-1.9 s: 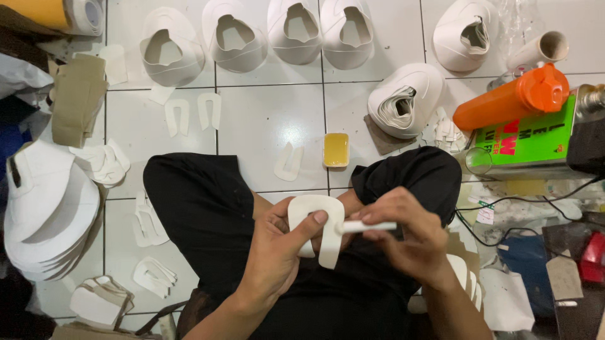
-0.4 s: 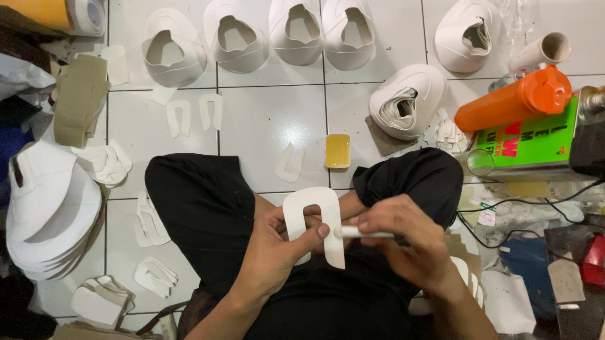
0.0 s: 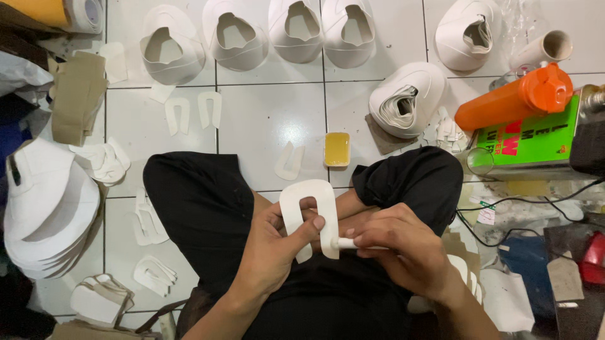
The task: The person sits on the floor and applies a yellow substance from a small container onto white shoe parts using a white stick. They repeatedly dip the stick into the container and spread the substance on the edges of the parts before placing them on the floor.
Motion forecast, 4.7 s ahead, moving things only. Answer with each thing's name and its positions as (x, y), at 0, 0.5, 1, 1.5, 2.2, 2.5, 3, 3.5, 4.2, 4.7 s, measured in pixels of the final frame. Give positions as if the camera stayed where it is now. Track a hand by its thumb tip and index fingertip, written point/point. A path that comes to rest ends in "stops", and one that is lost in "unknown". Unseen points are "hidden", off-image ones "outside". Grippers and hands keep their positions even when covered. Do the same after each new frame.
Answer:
white applicator stick: (350, 243) (347, 238) (348, 228) (350, 211) (340, 246) (381, 234) (372, 209) (369, 169) (342, 147) (355, 163)
white U-shaped shoe part: (310, 216) (310, 213) (313, 211) (318, 216) (305, 204) (272, 160) (241, 106) stops
white U-shaped shoe part: (289, 161) (289, 161) (289, 161) (289, 161) (289, 161) (289, 161) (289, 161) (289, 161) (293, 163) (269, 159)
left hand: (322, 221)/(319, 202) (320, 215)/(317, 198) (322, 213)/(323, 196) (328, 219)/(332, 207) (316, 206)/(313, 191) (279, 161)/(279, 152) (248, 109)/(239, 108) (244, 122)/(228, 104) (286, 172)/(282, 171) (269, 165)/(270, 153)
right hand: (361, 247)/(361, 247) (360, 247)/(356, 241) (363, 238)/(359, 234) (370, 219)/(363, 215) (356, 258)/(348, 250) (385, 240)/(385, 232) (372, 214)/(371, 204) (370, 171)/(370, 164) (338, 149)/(339, 144) (347, 159)/(358, 168)

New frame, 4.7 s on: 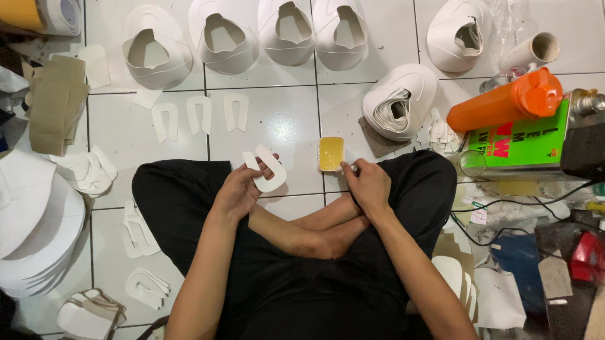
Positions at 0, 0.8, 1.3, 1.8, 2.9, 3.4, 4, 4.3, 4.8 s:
white applicator stick: (351, 167) (376, 182) (379, 228) (383, 232) (382, 234) (389, 213) (390, 267) (363, 285) (379, 231)
white U-shaped shoe part: (265, 170) (299, 228) (331, 270) (338, 276) (341, 274) (348, 288) (334, 259) (336, 249) (338, 261)
left hand: (263, 172)/(264, 159) (309, 206)/(305, 199) (339, 246)/(341, 232) (341, 246)/(341, 242) (340, 240)/(343, 231) (353, 256)/(337, 271) (324, 219)/(324, 219) (321, 207)/(323, 200) (341, 248)/(342, 246)
right hand: (342, 164)/(354, 171) (380, 185)/(378, 176) (381, 233)/(380, 222) (385, 237)/(383, 224) (381, 237)/(381, 225) (391, 215)/(385, 207) (397, 271)/(383, 260) (364, 291)/(356, 279) (379, 232)/(374, 223)

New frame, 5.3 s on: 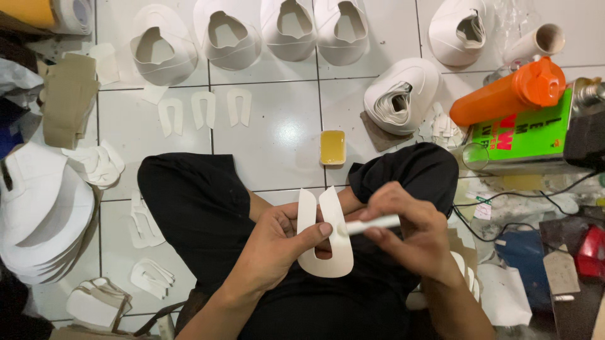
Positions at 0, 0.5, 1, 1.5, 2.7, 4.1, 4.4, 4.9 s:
white applicator stick: (369, 225) (372, 240) (370, 221) (376, 238) (375, 229) (360, 252) (395, 248) (383, 241)
white U-shaped shoe part: (324, 234) (321, 232) (329, 241) (320, 229) (310, 206) (316, 192) (326, 227) (327, 220)
left hand: (332, 227)/(331, 230) (327, 221)/(329, 226) (333, 233)/(333, 249) (322, 215)/(326, 219) (327, 213)/(323, 193) (307, 214)/(312, 180) (293, 312)/(324, 227) (242, 189)/(307, 200)
right hand: (367, 230)/(363, 220) (366, 248)/(367, 236) (367, 230)/(360, 218) (373, 246)/(367, 235) (368, 231)/(368, 221) (367, 259)/(353, 249) (405, 256)/(388, 244) (392, 246)/(373, 239)

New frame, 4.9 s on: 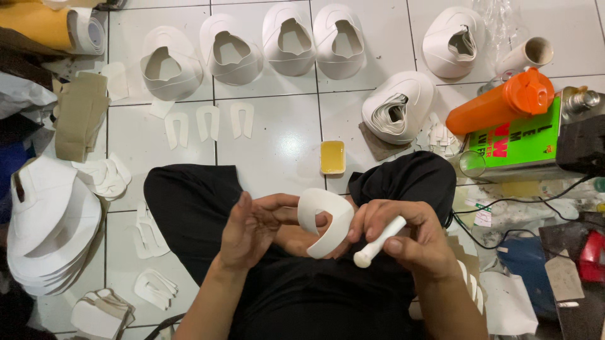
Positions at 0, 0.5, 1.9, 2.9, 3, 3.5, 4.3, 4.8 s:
white applicator stick: (380, 241) (355, 217) (348, 163) (365, 210) (357, 211) (367, 218) (370, 219) (364, 231)
white U-shaped shoe part: (326, 222) (318, 220) (294, 219) (317, 250) (321, 252) (318, 245) (319, 242) (311, 229)
left hand: (245, 194)/(307, 204) (317, 225)/(326, 222) (307, 210)/(298, 218) (331, 246)/(327, 248) (333, 248)/(328, 248) (329, 233)/(333, 236) (328, 229)/(333, 223) (317, 214)/(319, 206)
right hand: (388, 244)/(370, 239) (353, 220)/(343, 215) (341, 164)/(344, 165) (366, 211)/(357, 207) (359, 212)/(350, 208) (369, 221)/(360, 214) (369, 223)/(361, 214) (364, 237)/(355, 227)

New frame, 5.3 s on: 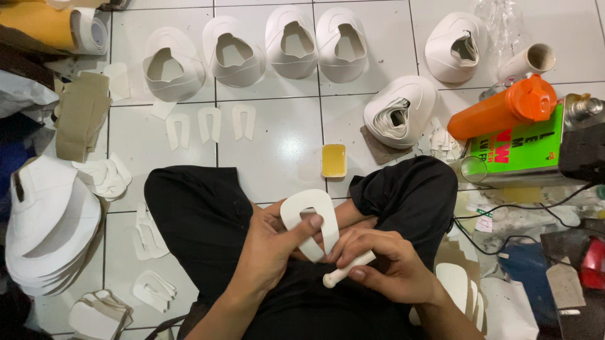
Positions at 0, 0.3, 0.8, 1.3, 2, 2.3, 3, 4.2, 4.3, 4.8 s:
white applicator stick: (349, 268) (370, 234) (360, 223) (357, 239) (359, 243) (358, 251) (348, 266) (352, 249) (381, 243) (399, 202)
white U-shaped shoe part: (310, 223) (313, 237) (316, 238) (310, 231) (310, 232) (306, 225) (302, 223) (319, 231) (321, 218) (274, 152)
left hand: (320, 219)/(320, 208) (326, 236)/(331, 228) (329, 237)/(332, 227) (323, 227)/(318, 225) (324, 239)/(321, 223) (322, 233)/(323, 215) (316, 228)/(315, 212) (325, 243)/(331, 216) (321, 238)/(327, 214) (269, 148)/(263, 142)
right hand: (350, 271)/(341, 267) (370, 236)/(362, 230) (357, 224)/(350, 218) (352, 245)/(348, 236) (355, 249)/(349, 238) (353, 257)/(350, 246) (350, 276)/(345, 262) (358, 260)/(356, 249) (382, 252)/(382, 237) (399, 204)/(398, 199)

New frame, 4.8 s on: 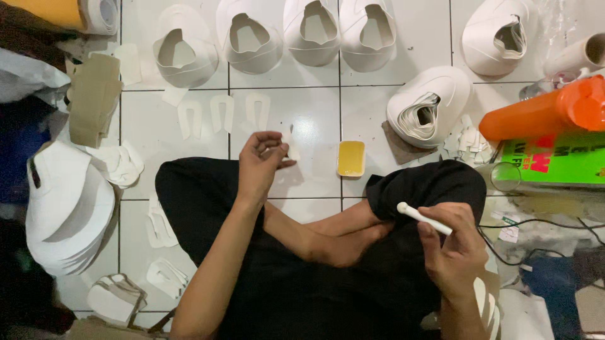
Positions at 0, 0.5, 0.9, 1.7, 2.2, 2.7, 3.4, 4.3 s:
white applicator stick: (424, 218) (420, 214) (411, 204) (371, 149) (368, 153) (366, 158) (416, 169) (416, 171)
white U-shaped shoe part: (289, 147) (297, 111) (294, 116) stops
white shoe upper: (185, 47) (185, 47) (185, 47) (185, 47) (185, 47) (185, 47) (181, 47) (147, 191)
left hand: (285, 146)/(279, 138) (301, 110)/(296, 113) (293, 133)/(297, 126) (334, 171)/(332, 161) (318, 166)/(315, 165) (294, 152)/(316, 163) (201, 81)/(185, 66) (171, 250)/(166, 232)
right hand: (425, 220)/(423, 214) (419, 215)/(417, 208) (410, 206)/(407, 199) (369, 151)/(367, 149) (367, 153)/(370, 152) (368, 161)/(370, 154) (417, 168)/(417, 164) (411, 170)/(411, 167)

